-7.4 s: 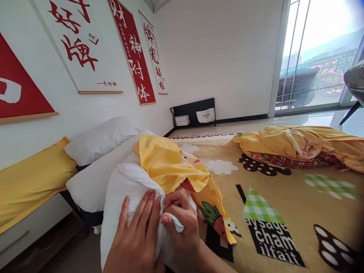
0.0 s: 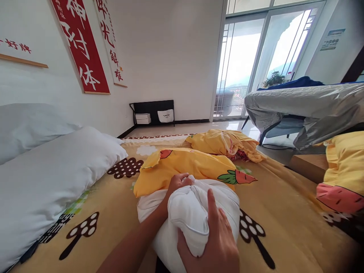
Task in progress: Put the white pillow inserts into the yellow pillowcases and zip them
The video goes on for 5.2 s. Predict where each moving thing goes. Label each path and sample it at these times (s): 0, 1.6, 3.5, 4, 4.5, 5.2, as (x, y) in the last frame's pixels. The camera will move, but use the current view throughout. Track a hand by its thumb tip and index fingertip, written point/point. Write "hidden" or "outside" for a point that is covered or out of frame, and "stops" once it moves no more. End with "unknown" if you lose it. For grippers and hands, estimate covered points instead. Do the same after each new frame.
white pillow insert: (189, 218) (192, 223) (194, 217) (202, 229) (194, 237) (193, 233)
yellow pillowcase with rabbit and carrots: (187, 168) (188, 168) (192, 164) (189, 170) (184, 177) (190, 187)
left hand: (193, 181)/(188, 184) (173, 176)/(175, 176) (164, 167)/(167, 166) unknown
right hand: (184, 225)/(212, 193) (197, 213)/(179, 191) (204, 207)/(187, 187) (225, 218)/(189, 171) (182, 201)/(168, 202) (176, 205)/(172, 202)

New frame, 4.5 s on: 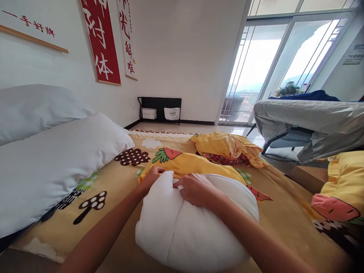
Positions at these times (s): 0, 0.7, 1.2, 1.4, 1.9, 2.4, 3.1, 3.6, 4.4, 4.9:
white pillow insert: (193, 221) (195, 223) (207, 231) (230, 248) (225, 235) (230, 233) (247, 231) (249, 261) (244, 266) (255, 271)
yellow pillowcase with rabbit and carrots: (193, 167) (196, 169) (195, 170) (191, 169) (187, 168) (188, 171) (193, 170) (198, 176) (198, 177) (197, 180)
left hand: (169, 174)/(167, 179) (169, 189)/(169, 183) (174, 185)/(173, 186) (175, 186)/(174, 187) (170, 179)/(171, 180) (159, 198)/(161, 191) (163, 203)/(169, 193) (177, 185)/(181, 180) (181, 189)/(183, 186) (175, 212)/(178, 208)
right hand: (188, 188)/(174, 188) (182, 191)/(177, 189) (190, 186)/(192, 186) (190, 211)/(186, 195) (180, 213)/(176, 202) (185, 209)/(177, 190) (189, 200)/(180, 183) (186, 221)/(178, 199) (182, 227)/(178, 205) (193, 224)/(185, 221)

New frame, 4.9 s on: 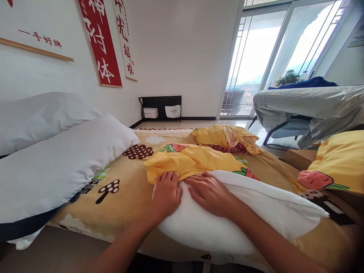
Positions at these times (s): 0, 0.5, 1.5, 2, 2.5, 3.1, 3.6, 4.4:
white pillow insert: (233, 212) (232, 214) (202, 223) (215, 225) (190, 205) (194, 212) (200, 215) (188, 203)
left hand: (176, 185)/(179, 183) (177, 187)/(179, 183) (207, 180)/(208, 174) (210, 173)/(208, 176) (198, 157)/(192, 160) (217, 186)/(215, 177) (218, 186)/(218, 179) (202, 177)/(195, 178)
right hand: (190, 188)/(184, 189) (253, 210)/(291, 189) (217, 203)/(211, 186) (254, 245)/(273, 230) (200, 177)/(192, 170) (222, 179)/(213, 178) (233, 223)/(238, 198) (221, 195)/(225, 179)

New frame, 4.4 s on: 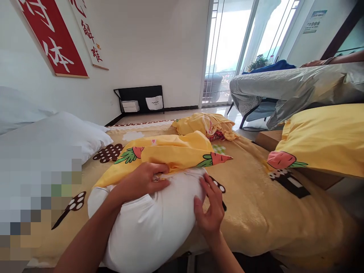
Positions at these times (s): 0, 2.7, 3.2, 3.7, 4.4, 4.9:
white pillow insert: (152, 218) (145, 193) (136, 204) (165, 205) (194, 206) (157, 182)
yellow pillowcase with rabbit and carrots: (165, 155) hidden hidden (182, 142) (175, 140) (125, 132)
right hand: (193, 196)/(196, 179) (140, 156)/(143, 143) (147, 206)/(130, 195) unknown

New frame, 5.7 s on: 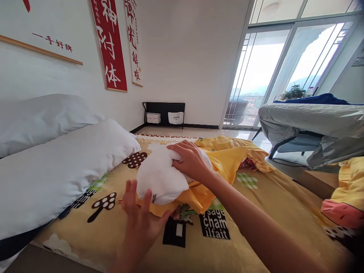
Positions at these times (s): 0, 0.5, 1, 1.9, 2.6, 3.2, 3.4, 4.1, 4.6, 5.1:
white pillow insert: (168, 173) (187, 166) (220, 154) (176, 191) (163, 209) (167, 214) (164, 218) (158, 224) (156, 227) (145, 232)
yellow pillowcase with rabbit and carrots: (210, 178) (213, 188) (185, 219) (228, 212) (225, 208) (222, 205) (221, 206) (219, 208) (220, 204) (214, 205)
left hand: (164, 204)/(150, 191) (176, 172)/(195, 163) (228, 154)/(247, 147) (180, 238)/(180, 245) outside (177, 252)/(187, 245) (169, 254)/(173, 254) (179, 253)/(177, 251) (160, 242)/(181, 203) (172, 229)/(187, 214)
right hand: (173, 159)/(166, 150) (189, 188)/(186, 184) (196, 208)/(193, 213) (186, 251)/(193, 257) unknown

